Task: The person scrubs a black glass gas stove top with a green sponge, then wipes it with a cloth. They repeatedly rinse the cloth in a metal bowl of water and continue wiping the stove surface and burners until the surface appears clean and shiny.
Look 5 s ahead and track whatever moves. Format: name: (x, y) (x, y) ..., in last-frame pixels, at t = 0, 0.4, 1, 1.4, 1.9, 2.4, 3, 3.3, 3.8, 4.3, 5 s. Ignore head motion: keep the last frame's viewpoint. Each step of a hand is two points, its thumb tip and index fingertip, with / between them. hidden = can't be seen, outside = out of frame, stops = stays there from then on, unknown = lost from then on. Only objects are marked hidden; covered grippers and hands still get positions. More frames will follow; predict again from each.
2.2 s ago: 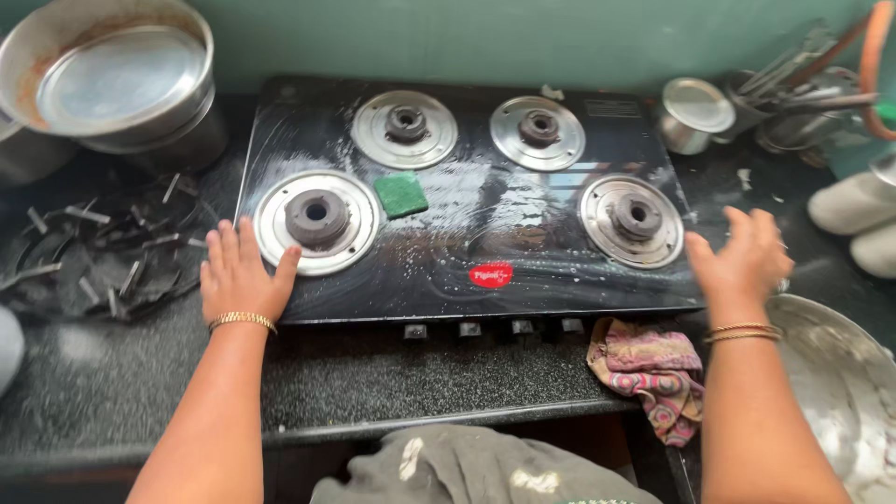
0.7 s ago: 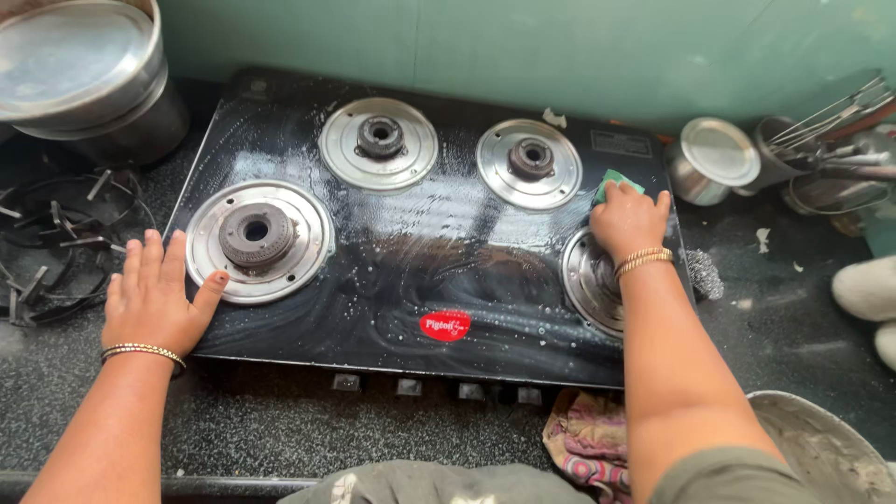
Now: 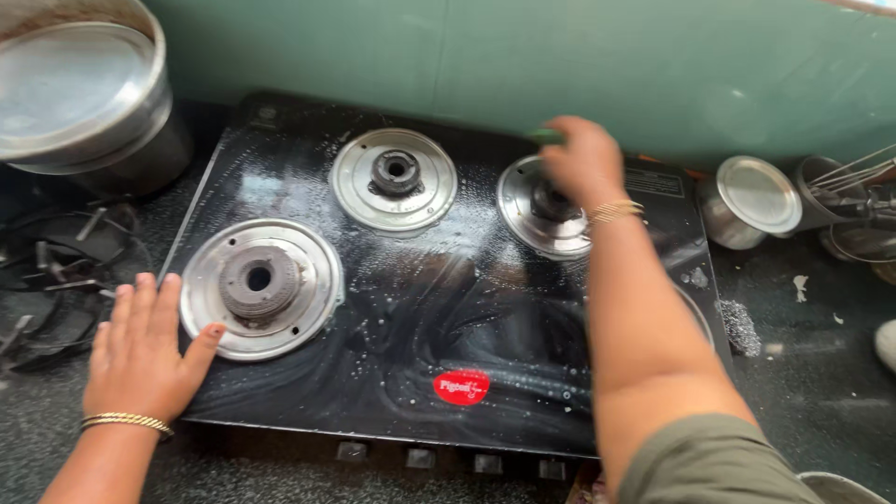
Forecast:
green sponge: (549, 137) (629, 164) (657, 195) (645, 170) (725, 333) (726, 357) (570, 276) (668, 240) (394, 322) (478, 231) (561, 371)
left hand: (219, 328)/(166, 277) (212, 332)/(158, 280) (209, 333)/(161, 287) (209, 336)/(165, 289) (217, 315)/(174, 273) (218, 318)/(175, 276) (213, 318)/(166, 270) (217, 311)/(170, 264) (239, 298)/(187, 255) (260, 304)/(216, 261) (275, 338)/(252, 263)
right hand: (553, 156)/(550, 131) (590, 164)/(609, 158) (599, 209)/(647, 179) (598, 188)/(634, 160) (691, 351)/(717, 325) (720, 372)/(723, 350) (551, 304)/(567, 276) (625, 238)/(659, 235) (386, 396)/(391, 331) (433, 269)/(469, 225) (489, 389)/(544, 356)

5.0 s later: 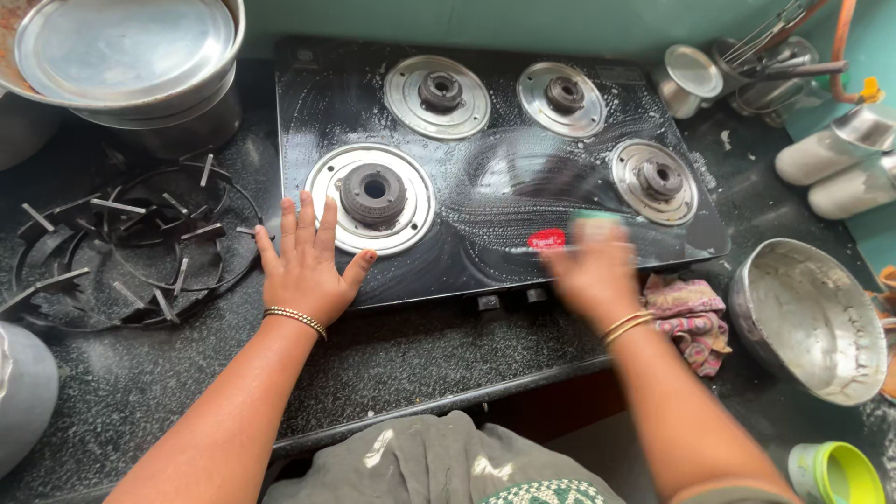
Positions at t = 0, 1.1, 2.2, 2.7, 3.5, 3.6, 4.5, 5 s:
green sponge: (598, 224) (426, 227) (377, 265) (321, 129) (301, 108) (305, 143) (516, 199) (338, 110)
left hand: (374, 253)/(327, 198) (364, 251)/(322, 202) (329, 268)/(281, 206) (344, 265)/(286, 210) (344, 259)/(287, 211) (336, 258)/(280, 208) (391, 251)/(352, 194) (385, 259)/(331, 196)
right hand: (545, 256)/(578, 221) (437, 257)/(427, 224) (415, 280)/(381, 272) (346, 155)/(316, 141) (334, 128)/(289, 116) (338, 166)/(297, 159) (510, 226)/(514, 202) (337, 132)/(331, 108)

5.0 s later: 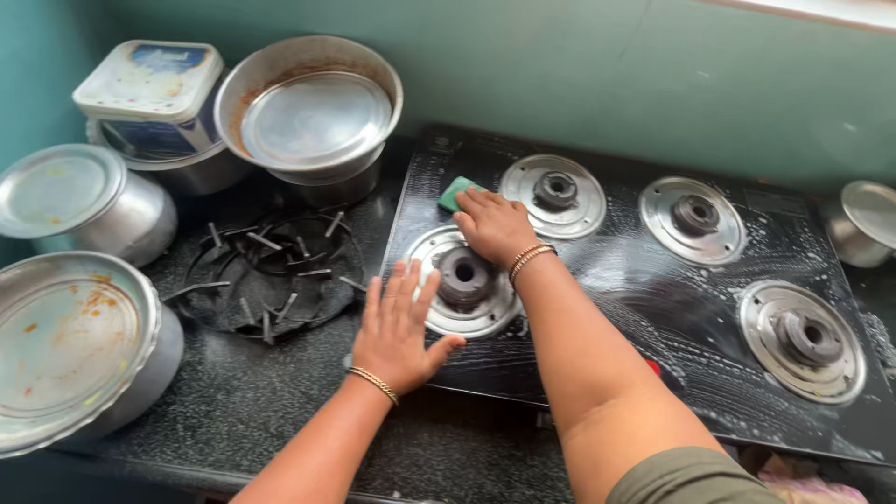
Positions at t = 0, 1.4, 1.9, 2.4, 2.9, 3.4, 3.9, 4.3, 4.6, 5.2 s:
green sponge: (459, 195) (611, 228) (637, 227) (712, 196) (732, 202) (731, 335) (781, 284) (810, 395) (826, 317) (828, 391)
left hand: (461, 342)/(429, 271) (418, 326)/(384, 272) (421, 334)/(384, 277) (418, 334)/(384, 278) (413, 335)/(376, 279) (413, 327)/(373, 274) (409, 319)/(369, 267) (407, 319)/(369, 271) (413, 321)/(375, 271) (414, 310)/(378, 260)
right hand: (452, 214)/(455, 191) (577, 273)/(608, 226) (625, 243)/(641, 223) (718, 206)/(693, 202) (726, 215)/(704, 208) (693, 371)/(715, 331) (702, 286)/(759, 269) (798, 424)/(811, 397) (843, 332)/(805, 317) (810, 403)/(818, 386)

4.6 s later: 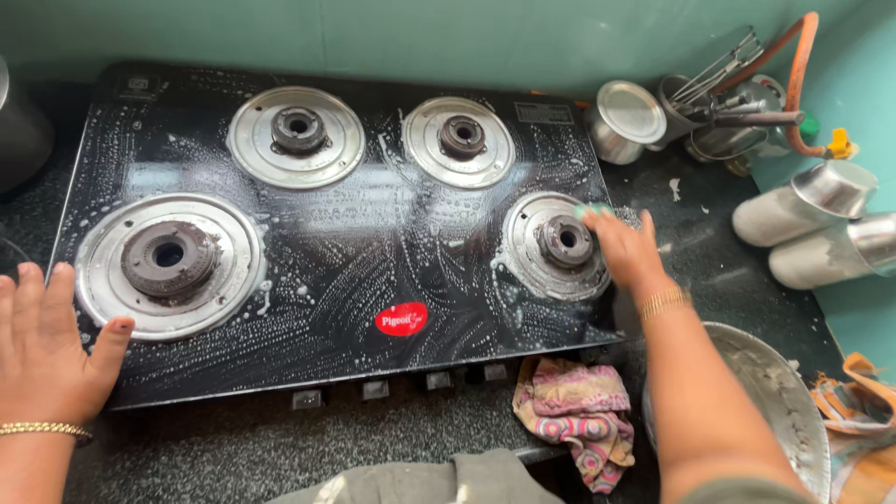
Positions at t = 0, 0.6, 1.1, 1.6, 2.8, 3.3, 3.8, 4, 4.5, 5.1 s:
green sponge: (594, 213) (595, 281) (322, 311) (279, 340) (353, 247) (500, 338) (237, 441) (314, 424) (478, 387) (409, 401)
left hand: (132, 319)/(60, 267) (137, 304)/(67, 251) (163, 290)/(105, 243) (182, 339)/(151, 263) (174, 369)/(135, 285) (185, 346)/(151, 270) (197, 338)/(164, 263) (194, 335)/(162, 260) (196, 335)/(163, 262) (189, 329)/(157, 259)
right hand: (605, 224)/(581, 216) (584, 293)/(592, 276) (308, 362)/(335, 293) (304, 381)/(310, 320) (350, 305)/(374, 249) (489, 356)/(523, 318) (248, 496)/(280, 418) outside/(60, 474) (460, 373)/(512, 346) (431, 407)/(451, 363)

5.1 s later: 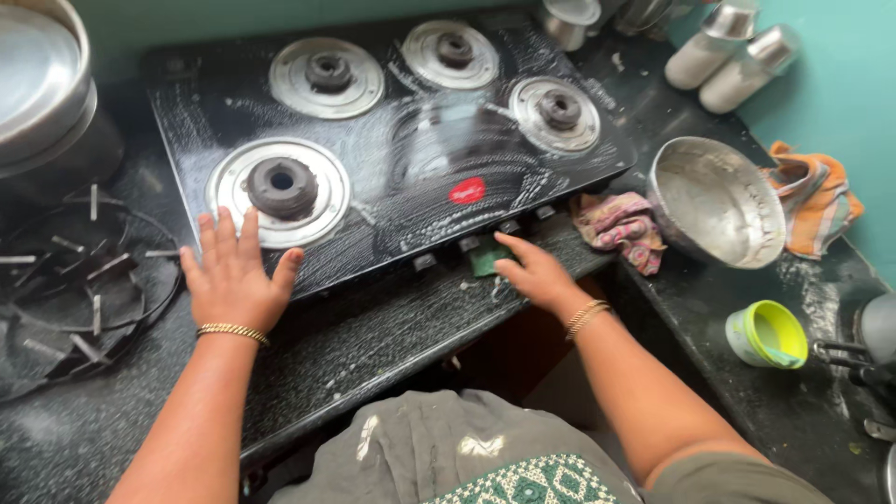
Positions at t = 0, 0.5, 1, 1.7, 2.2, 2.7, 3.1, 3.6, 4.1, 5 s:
pink and beige patterned cloth: (620, 227) (593, 226) outside (706, 207) (690, 217) (847, 144) (807, 150) (786, 146) (753, 173) (593, 146)
left hand: (300, 252)/(247, 209) (276, 247)/(217, 209) (405, 220)/(353, 176) (684, 243)/(676, 200) (683, 239)/(656, 214) (741, 171)/(734, 177) (799, 118)/(794, 113) (727, 144)/(731, 140) (726, 190)/(714, 196) (529, 172)/(510, 99)
right hand: (499, 266)/(499, 236) (591, 234)/(595, 224) outside (671, 265)/(667, 213) (678, 244)/(657, 239) outside (781, 182)/(753, 158) (792, 157)/(797, 125) (757, 155)/(754, 160) (638, 109)/(634, 82)

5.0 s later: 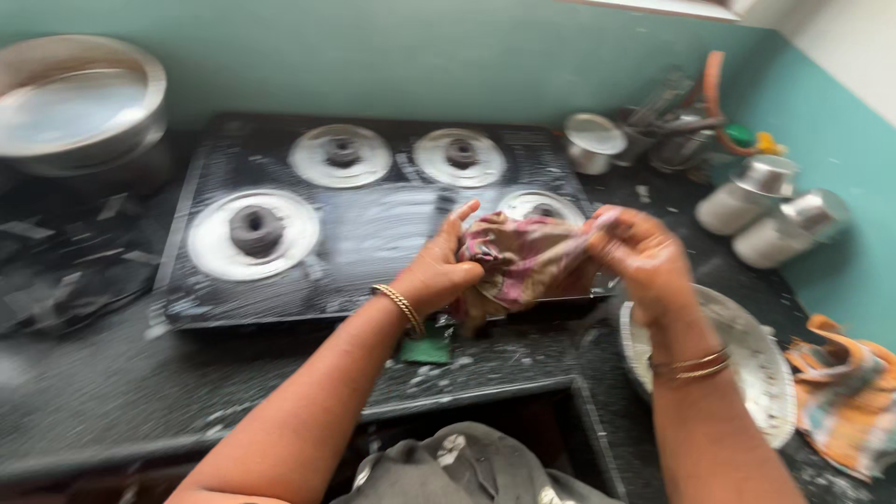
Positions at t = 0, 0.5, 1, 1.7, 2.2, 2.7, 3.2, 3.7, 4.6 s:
pink and beige patterned cloth: (521, 262) (331, 234) (296, 210) (388, 279) (394, 206) (373, 198) (390, 162) (332, 138) (260, 171)
left hand: (474, 272)/(476, 203) (200, 258)/(212, 249) (143, 146)/(160, 144) (389, 324)/(384, 268) (425, 229)/(397, 188) (300, 231)/(286, 201) (269, 254)/(218, 215) (268, 251)/(214, 212) (228, 231)/(219, 210)
right hand: (595, 238)/(600, 212) (411, 108)/(429, 101) (547, 62)/(553, 58) (375, 232)/(421, 205) (387, 148)/(387, 131) (336, 136)/(341, 132) (283, 141)/(315, 124) (224, 156)/(242, 138) (266, 152)/(275, 152)

